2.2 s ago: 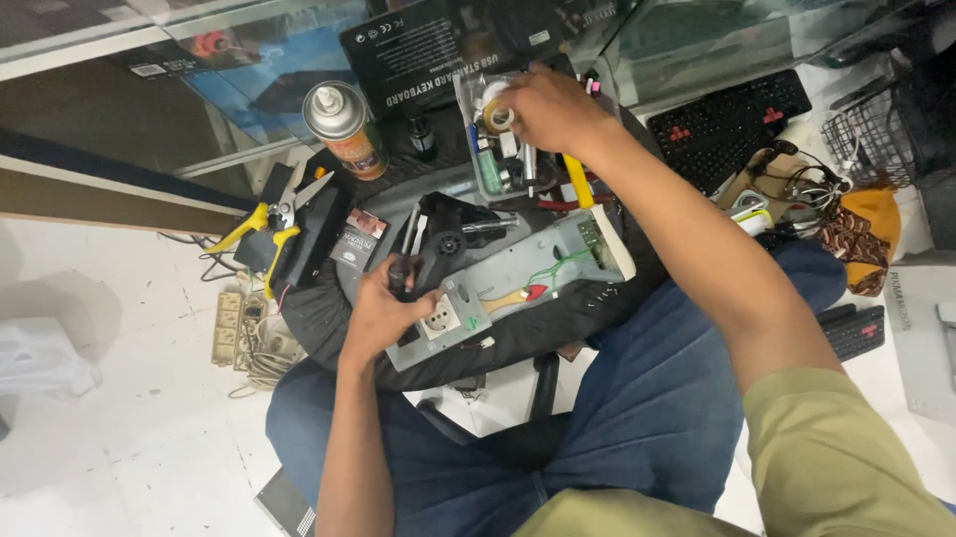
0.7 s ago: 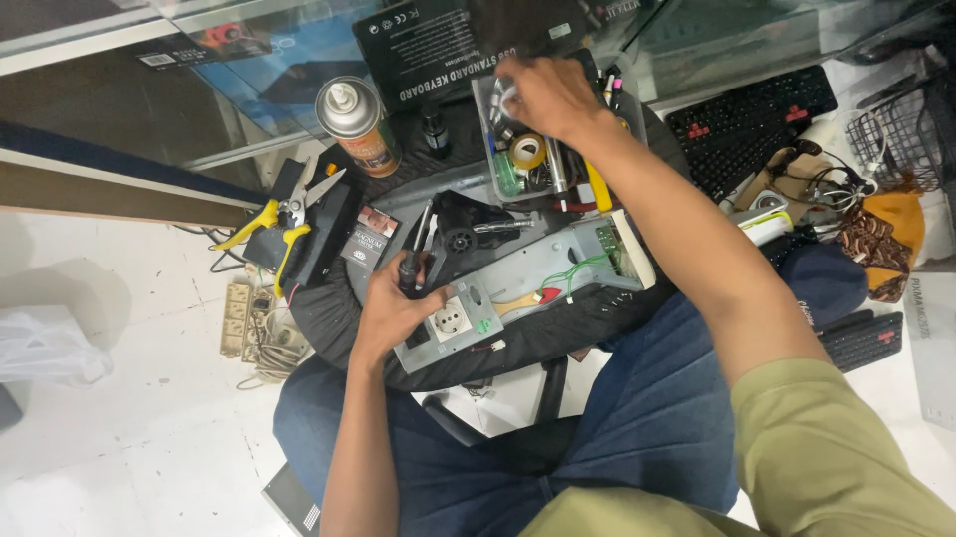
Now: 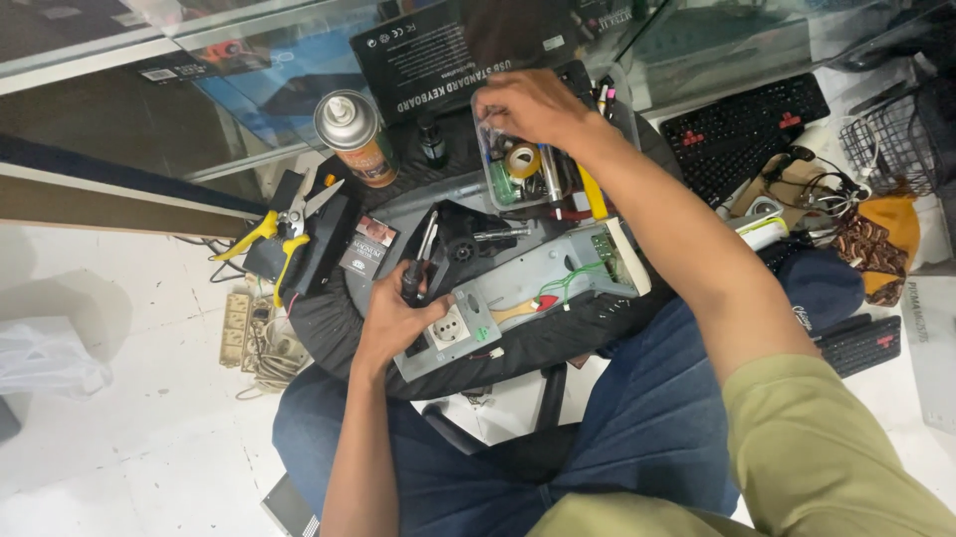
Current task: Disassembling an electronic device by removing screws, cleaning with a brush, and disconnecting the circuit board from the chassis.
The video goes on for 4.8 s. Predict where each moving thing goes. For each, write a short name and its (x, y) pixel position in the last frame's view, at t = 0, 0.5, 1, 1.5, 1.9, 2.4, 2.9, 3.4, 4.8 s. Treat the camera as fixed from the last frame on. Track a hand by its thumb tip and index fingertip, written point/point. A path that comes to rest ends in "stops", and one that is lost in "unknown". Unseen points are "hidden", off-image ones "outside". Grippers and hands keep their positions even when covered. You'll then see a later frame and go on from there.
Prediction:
dark-handled screwdriver: (417, 270) (415, 269) (415, 269) (416, 269) (418, 251) (501, 132) (529, 135) (503, 150) (670, 120)
clear plastic packet with white header: (494, 119) (544, 71) (529, 71) (522, 85) (524, 93) (537, 80) stops
yellow-handled crimping tool: (593, 182) (593, 182) (593, 182) (593, 182) (593, 182) (593, 182) (608, 144) (610, 144) (597, 150)
black mini air blower: (463, 243) (463, 243) (463, 243) (463, 243) (466, 234) (511, 142) (511, 130) (528, 136) (497, 143)
small dark green bottle: (432, 143) (432, 143) (432, 143) (432, 143) (432, 143) (432, 143) (432, 143) (432, 143) (436, 123)
left hand: (451, 299)/(413, 295) (450, 298)/(413, 295) (452, 297)/(414, 295) (453, 299)/(416, 295) (458, 280)/(421, 280) (525, 168)/(499, 175) (540, 166)/(507, 158) (524, 165)/(503, 167) (441, 151)/(446, 138)
right hand: (493, 126)/(485, 117) (570, 59)/(573, 50) (547, 64)/(557, 54) (535, 81)/(533, 71) (539, 105)/(536, 69) (637, 137)/(638, 118) (596, 163)/(610, 129) (605, 154)/(616, 124) (689, 90)/(666, 91)

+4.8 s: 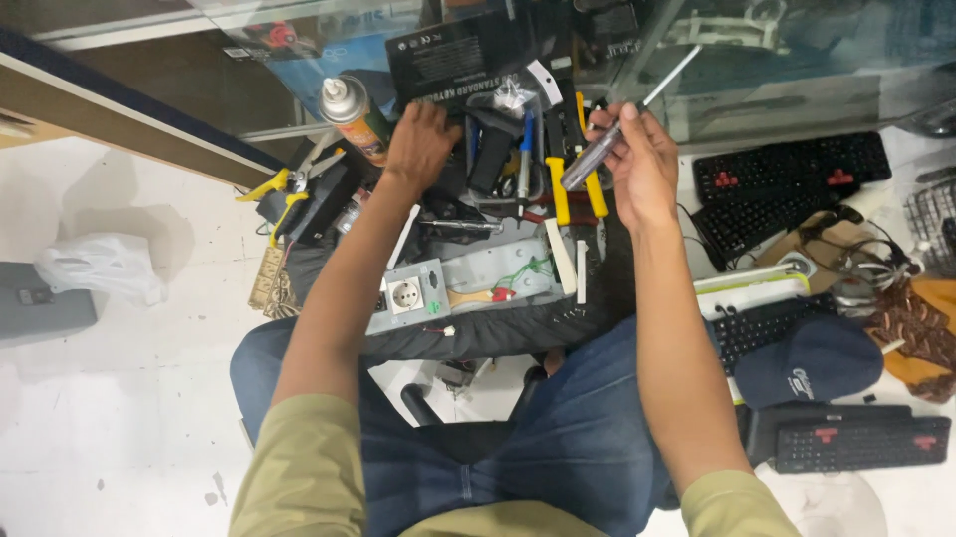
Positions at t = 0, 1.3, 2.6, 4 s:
dark-handled screwdriver: (612, 137) (640, 144) (520, 154) (425, 341)
yellow-handled crimping tool: (571, 160) (571, 160) (571, 160) (654, 123)
left hand: (439, 145)/(447, 134) (496, 186)/(474, 155) (500, 197)/(504, 176) (458, 360)/(445, 354)
right hand: (628, 111)/(613, 110) (640, 105)/(627, 113) (556, 153)/(568, 119) (684, 116)/(650, 156)

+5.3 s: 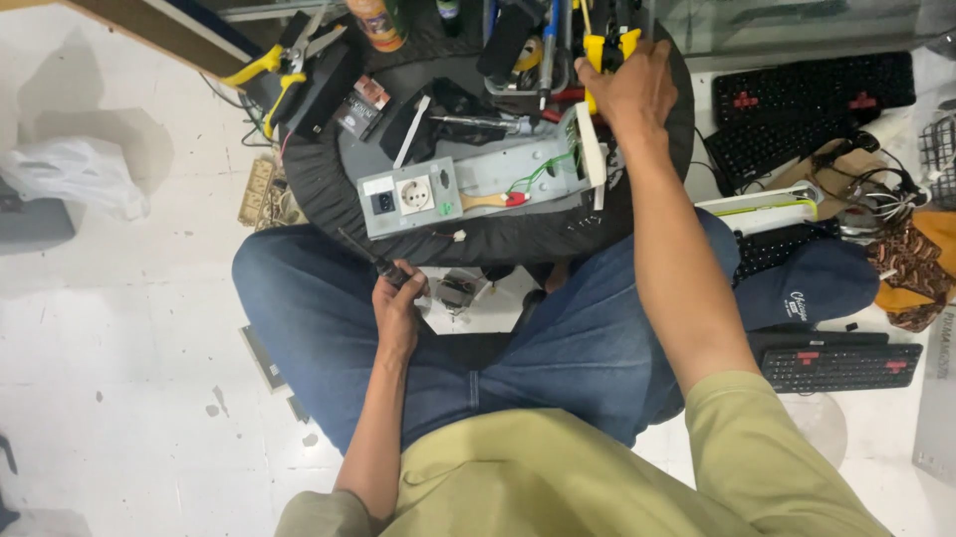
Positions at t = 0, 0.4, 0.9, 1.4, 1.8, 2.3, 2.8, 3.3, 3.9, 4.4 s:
dark-handled screwdriver: (384, 268) (362, 313) (345, 385) (404, 332) (417, 325) (396, 307) (364, 266) (368, 205) (304, 228) (304, 228)
gray panel with power socket: (409, 197) (409, 197) (409, 197) (406, 199) (417, 176) (330, 189) (337, 184) (326, 182) (329, 179) (339, 182)
clear-handled tester screwdriver: (490, 124) (490, 124) (490, 124) (490, 124) (490, 124) (490, 124) (490, 124) (490, 124) (461, 120) (452, 115)
left hand: (422, 277)/(411, 277) (424, 287)/(415, 285) (492, 305)/(488, 301) (421, 259)/(395, 209) (425, 222)/(409, 148) (315, 203)/(321, 152) (333, 203)/(298, 144) (311, 202)/(329, 197) (337, 212)/(351, 215) (367, 212)/(358, 207)
right hand: (582, 62)/(642, 41) (627, 50)/(673, 27) (457, 297)/(464, 268) (524, 219)/(520, 212) (516, 223)/(515, 216) (499, 231)/(499, 221) (497, 219)/(509, 183) (499, 190)/(495, 164) (473, 137)/(470, 125) (446, 128)/(460, 116)

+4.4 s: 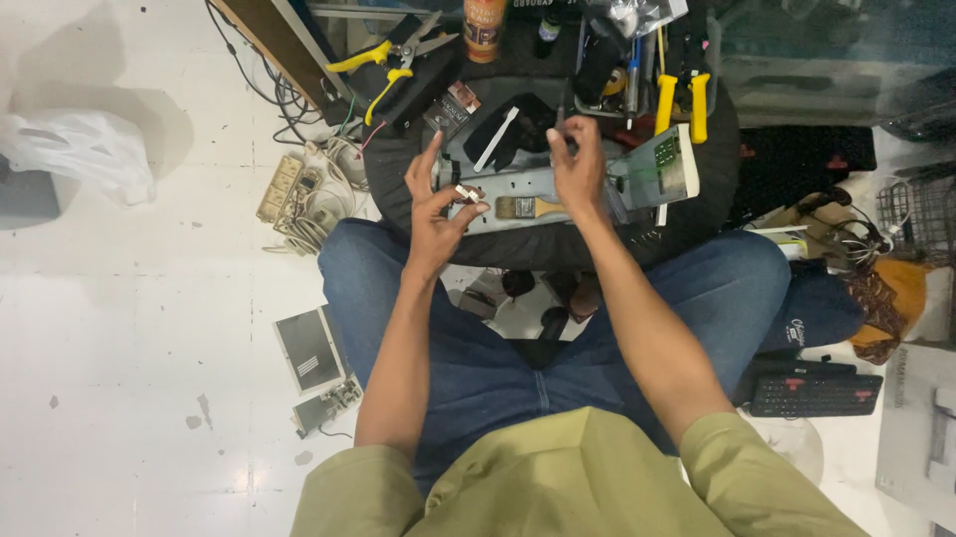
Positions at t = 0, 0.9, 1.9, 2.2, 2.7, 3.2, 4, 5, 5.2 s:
clear-handled tester screwdriver: (562, 122) (569, 201) (559, 223) (556, 232) (560, 225) (584, 202) (589, 192) (542, 129) (542, 118)
left hand: (489, 200)/(480, 194) (490, 205)/(492, 204) (492, 204)/(494, 205) (493, 205)/(495, 205) (493, 204)/(495, 206) (473, 189)/(484, 191) (449, 177)/(455, 176) (438, 178)/(445, 151) (435, 179)/(446, 155)
right hand: (554, 133)/(567, 124) (548, 205)/(540, 201) (523, 217)/(527, 212) (520, 222)/(526, 218) (525, 217)/(531, 214) (567, 196)/(558, 195) (564, 188)/(569, 184) (551, 159)/(552, 141) (560, 151)/(554, 141)

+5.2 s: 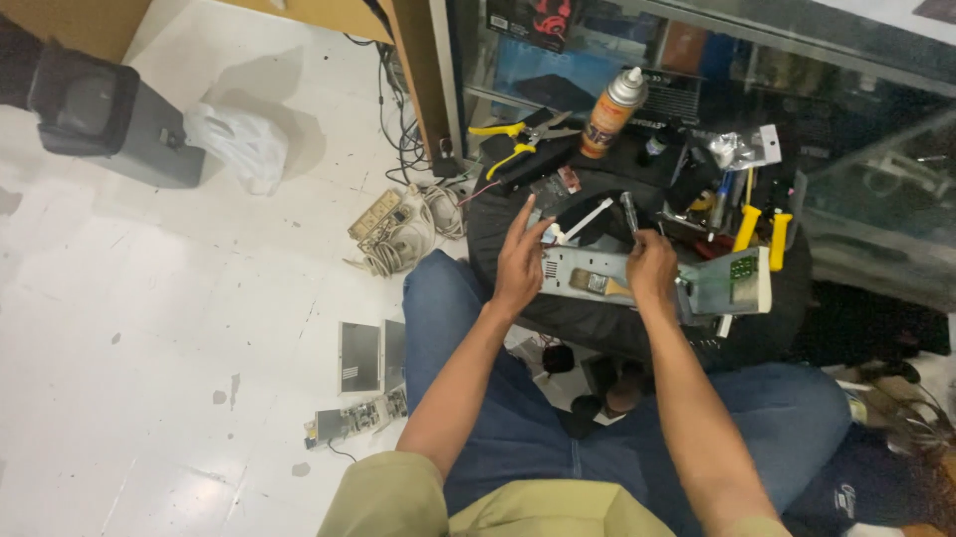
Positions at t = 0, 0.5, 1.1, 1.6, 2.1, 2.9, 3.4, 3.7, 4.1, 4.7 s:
gray panel with power socket: (538, 224) (528, 236) (535, 230) (518, 233) (513, 232) (513, 263) (510, 264) (515, 263) (510, 260) (505, 260)
left hand: (538, 237)/(554, 220) (537, 255)/(510, 200) (554, 254)/(539, 200) (534, 218)/(524, 193) (526, 237)/(523, 212) (536, 294)/(511, 228) (525, 291)/(505, 230) stops
right hand: (641, 249)/(638, 238) (616, 256)/(619, 242) (551, 259)/(555, 255) (601, 275)/(600, 267) (643, 291)/(641, 278) (545, 270)/(543, 259) (536, 251)/(536, 255) (537, 260)/(529, 251) (551, 263)/(539, 253) (530, 269)/(540, 244)

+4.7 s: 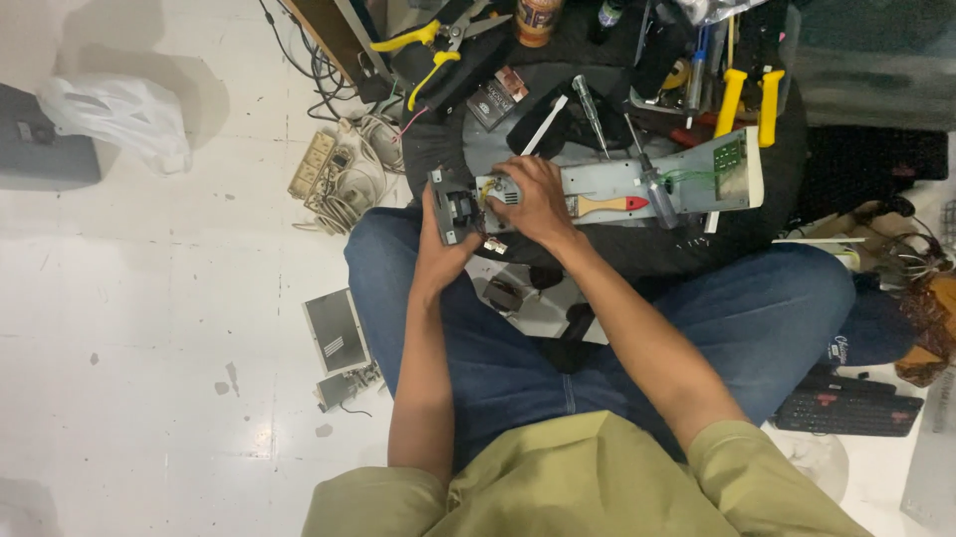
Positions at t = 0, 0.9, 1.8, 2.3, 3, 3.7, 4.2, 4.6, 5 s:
dark-handled screwdriver: (650, 175) (650, 175) (648, 167) (682, 187) (572, 140) (543, 145) (550, 145) stops
left hand: (481, 235)/(443, 171) (483, 242)/(448, 174) (488, 241)/(449, 173) (484, 241)/(446, 186) (497, 227)/(484, 213) (488, 227)/(479, 216) (488, 227)/(473, 208) stops
right hand: (489, 202)/(494, 171) (489, 195)/(496, 167) (641, 205)/(646, 177) (682, 197)/(715, 176) (563, 127)/(565, 159) (518, 127)/(533, 153) (527, 125)/(539, 154) (530, 123)/(538, 152) (537, 121)/(541, 152)

